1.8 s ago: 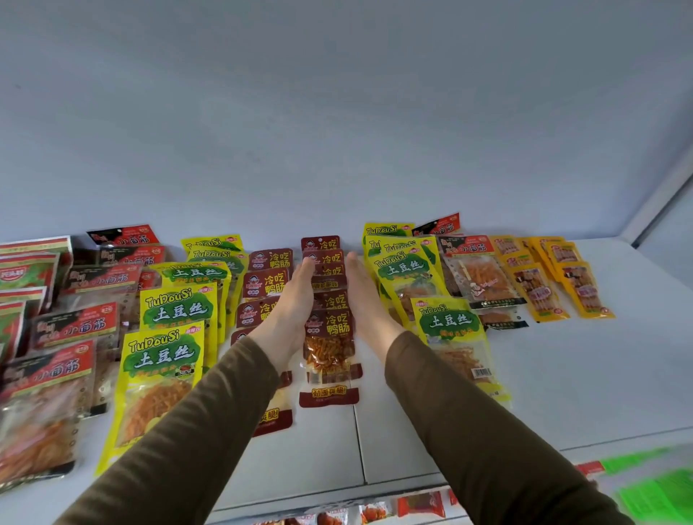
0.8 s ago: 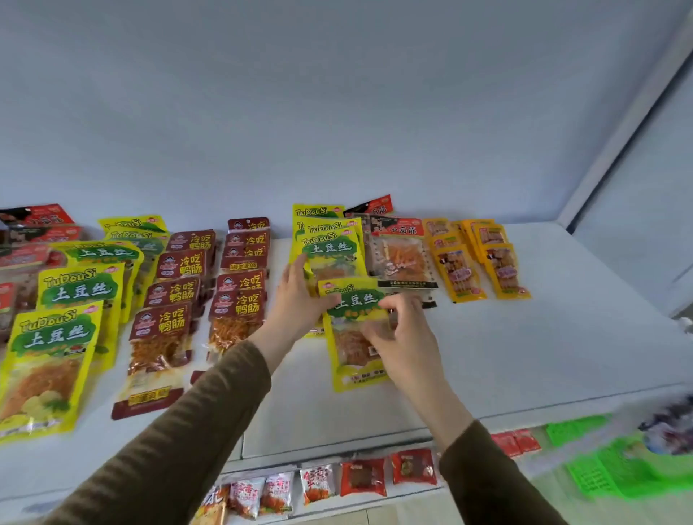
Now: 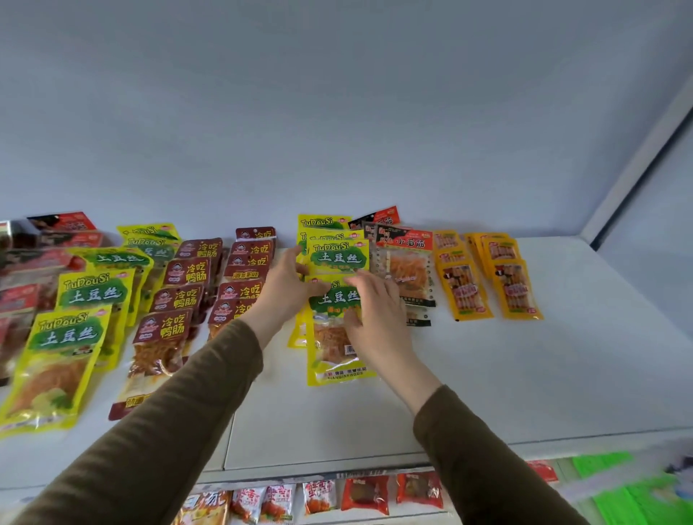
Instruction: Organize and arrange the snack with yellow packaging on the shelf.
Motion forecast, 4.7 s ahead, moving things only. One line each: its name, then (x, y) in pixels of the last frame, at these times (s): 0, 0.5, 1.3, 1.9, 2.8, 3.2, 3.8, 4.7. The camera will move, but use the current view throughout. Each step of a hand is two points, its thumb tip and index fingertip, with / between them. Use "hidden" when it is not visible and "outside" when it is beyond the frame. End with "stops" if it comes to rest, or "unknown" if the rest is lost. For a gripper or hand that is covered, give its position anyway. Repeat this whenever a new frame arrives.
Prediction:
yellow-green TuDouSi packet with barcode: (336, 333) (345, 350) (317, 368) (317, 368) (317, 368) (321, 381) (304, 365) (303, 362)
yellow-green TuDouSi packet: (338, 265) (342, 279) (316, 291) (311, 297) (311, 297) (312, 300) (305, 290) (295, 289)
stack of yellow-green TuDouSi packets: (328, 235) (328, 235) (324, 254) (320, 253) (313, 259) (309, 258) (308, 252) (305, 248)
left hand: (331, 283)/(302, 244) (327, 300)/(315, 290) (307, 258)/(307, 253) (309, 263)/(305, 246) (298, 262)/(303, 243) (323, 353)/(312, 299) (305, 332)/(308, 290) (320, 370)/(327, 326)
right hand: (352, 312)/(347, 280) (345, 309)/(366, 268) (332, 257)/(348, 241) (322, 254)/(325, 244) (335, 244)/(335, 241) (341, 280)/(344, 270) (334, 275)/(335, 264) (315, 272)/(289, 290)

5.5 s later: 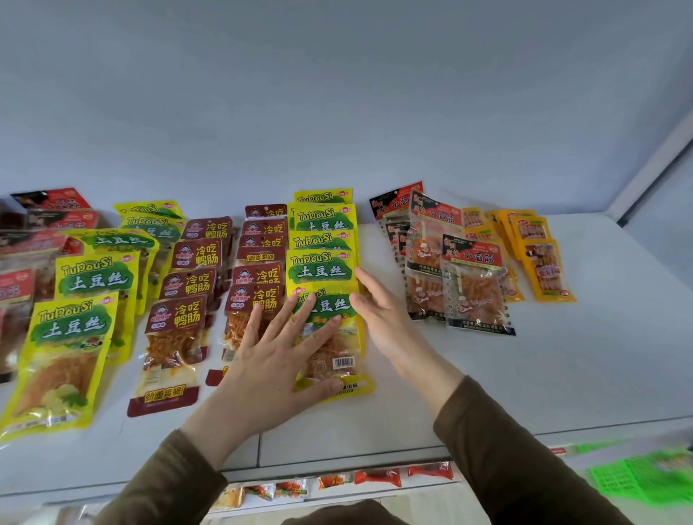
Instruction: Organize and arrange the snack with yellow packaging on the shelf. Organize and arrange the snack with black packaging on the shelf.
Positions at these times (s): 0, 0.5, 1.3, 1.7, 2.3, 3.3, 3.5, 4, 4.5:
black-red clear gluten snack packet: (476, 285) (476, 285) (489, 294) (492, 290) (521, 308) (484, 353) (492, 355) (495, 363) (516, 370)
black-red clear gluten snack packet: (432, 235) (432, 235) (449, 235) (432, 237) (466, 235) (437, 281) (439, 280) (451, 289) (460, 295)
black-red clear gluten snack packet: (423, 291) (423, 291) (423, 291) (423, 291) (423, 291) (423, 291) (423, 291) (415, 262) (415, 280)
left hand: (345, 376)/(341, 312) (370, 312)/(363, 254) (440, 265)/(426, 241) (411, 247)/(390, 233) (426, 252)/(433, 250) (461, 330)/(424, 285) (464, 333)/(415, 285) (402, 299)/(383, 284) (396, 300)/(402, 299)
right hand: (351, 292)/(356, 263) (404, 252)/(404, 234) (457, 276)/(455, 246) (453, 276)/(460, 237) (470, 262)/(493, 224) (445, 279)/(441, 275) (461, 270)/(453, 254) (482, 272)/(474, 256) (468, 298)/(485, 254)

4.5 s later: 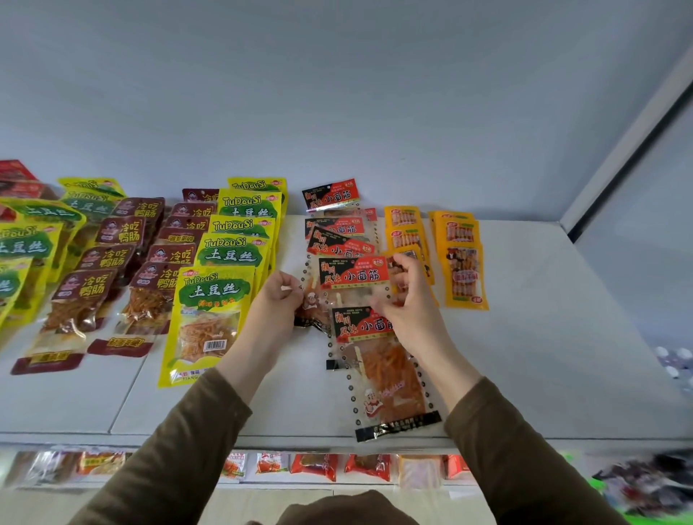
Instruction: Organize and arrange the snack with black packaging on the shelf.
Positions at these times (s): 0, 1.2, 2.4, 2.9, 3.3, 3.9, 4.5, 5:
black-red clear gluten snack packet: (383, 370) (344, 345) (354, 357) (354, 357) (354, 357) (354, 357) (357, 356) (331, 333)
black-red clear gluten snack packet: (355, 290) (341, 264) (340, 283) (340, 283) (340, 283) (340, 283) (340, 283) (319, 265)
black-red clear gluten snack packet: (319, 273) (338, 229) (339, 254) (339, 254) (339, 254) (339, 254) (339, 254) (319, 237)
left hand: (297, 291)/(300, 290) (333, 297)/(295, 256) (329, 225)/(322, 218) (324, 202)/(328, 224) (321, 223)/(321, 216) (321, 206)/(297, 197) (399, 386)/(378, 308) (357, 358)/(353, 285)
right hand: (368, 295)/(394, 252) (354, 268)/(372, 242) (348, 203)/(354, 216) (353, 216)/(357, 210) (356, 202)/(353, 212) (347, 216)/(352, 211) (347, 215)/(351, 210) (339, 210)/(342, 204)

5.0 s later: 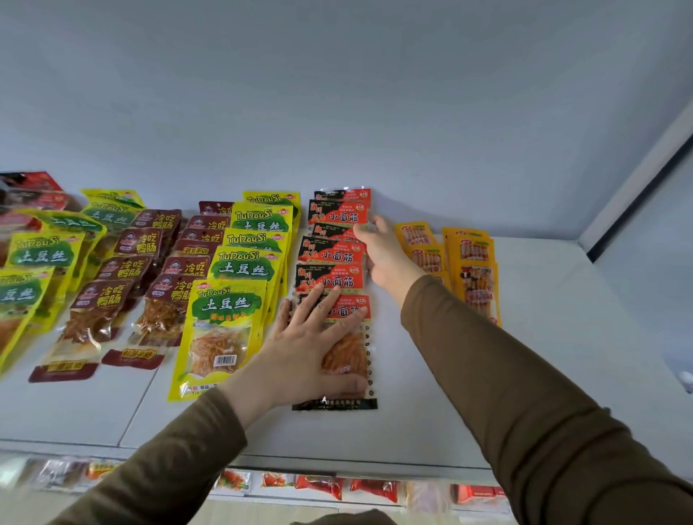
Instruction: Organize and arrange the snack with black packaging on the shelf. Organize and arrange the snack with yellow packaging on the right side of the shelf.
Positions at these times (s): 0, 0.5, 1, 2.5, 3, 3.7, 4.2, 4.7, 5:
black-red clear gluten snack packet: (341, 352) (330, 352) (329, 354) (371, 364) stops
black-red clear gluten snack packet: (330, 281) (322, 280) (325, 283) (365, 270) stops
small yellow snack stick packet: (434, 302) (434, 302) (434, 302) (445, 311) (415, 318) (414, 320) (420, 330) (421, 348) (421, 348)
stack of small yellow snack packets: (421, 245) (421, 245) (421, 245) (422, 249) (405, 254) (394, 255) (395, 262) stops
left hand: (367, 378)/(364, 303) (356, 379)/(352, 298) (340, 366)/(321, 284) (446, 285)/(430, 242) (415, 300)/(411, 247) (400, 244)/(410, 245) (401, 255)/(413, 257) (402, 249)/(415, 254) (401, 242)/(413, 244)
right hand: (351, 226)/(354, 219) (373, 220)/(375, 224) (357, 234)/(350, 240) (456, 200)/(432, 227) (429, 233)/(417, 246) (422, 219)/(395, 238) (420, 233)/(394, 248) (421, 236)/(396, 249) (426, 231)/(401, 242)

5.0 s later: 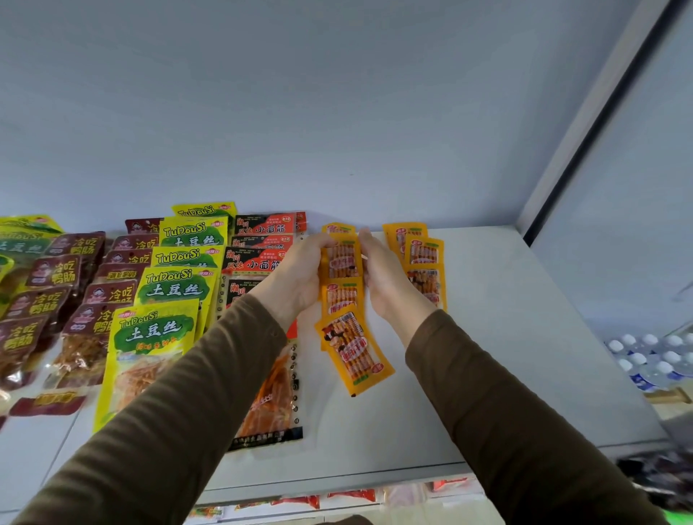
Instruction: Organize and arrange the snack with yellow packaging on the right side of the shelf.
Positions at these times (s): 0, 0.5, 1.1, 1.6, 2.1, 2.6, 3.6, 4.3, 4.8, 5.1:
small yellow snack stick packet: (354, 351) (354, 351) (354, 351) (354, 351) (354, 351) (356, 358) (337, 321) (338, 323) (339, 335) (339, 336)
left hand: (336, 245)/(347, 246) (326, 229)/(338, 236) (330, 242)/(340, 253) (327, 240)/(342, 247) (321, 228)/(340, 241) (367, 370)/(339, 297) (350, 345)/(352, 294) (358, 345)/(359, 294) (358, 358)/(360, 302) (359, 359)/(361, 304)
right hand: (363, 231)/(341, 244) (361, 218)/(336, 233) (368, 236)/(346, 244) (352, 247)/(354, 237) (352, 225)/(339, 231) (366, 266)/(364, 260) (361, 261)/(350, 259) (341, 227)/(336, 218) (344, 229)/(334, 230) (342, 230)/(336, 225)

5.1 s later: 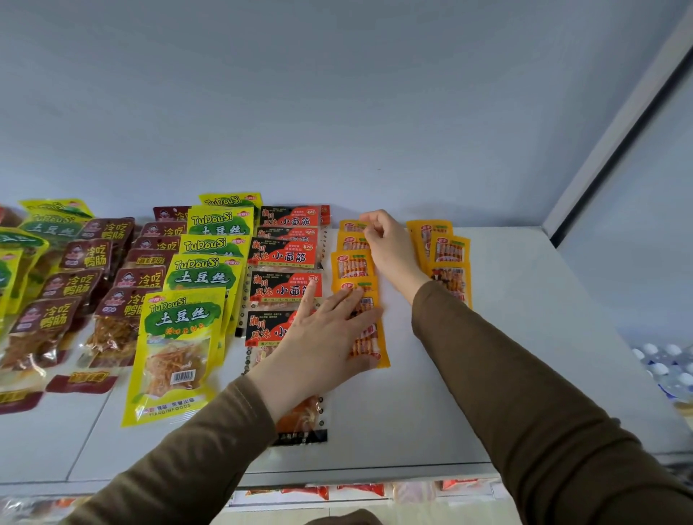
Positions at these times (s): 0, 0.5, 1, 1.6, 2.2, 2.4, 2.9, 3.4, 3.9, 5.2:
small yellow snack stick packet: (366, 330) (364, 335) (365, 336) (363, 332) (351, 332) (351, 332) (351, 332) (359, 329) (364, 331) (356, 329)
second stack of small yellow snack packets: (446, 265) (446, 265) (446, 265) (446, 265) (446, 265) (446, 265) (446, 265) (446, 265) (446, 265) (473, 283)
left hand: (383, 354)/(386, 299) (381, 359)/(386, 303) (382, 359)/(386, 304) (387, 360)/(377, 286) (365, 307)/(350, 251) (332, 275)/(326, 242) (333, 272)/(335, 238) (368, 340)/(341, 284) (385, 344)/(381, 291) (476, 303)/(453, 261)
right hand: (368, 225)/(361, 220) (354, 239)/(354, 243) (358, 228)/(346, 227) (374, 228)/(374, 215) (378, 225)/(371, 218) (384, 231)/(385, 225) (386, 222)/(384, 222) (380, 251)/(378, 244) (379, 210)/(381, 212) (457, 241)/(449, 227)

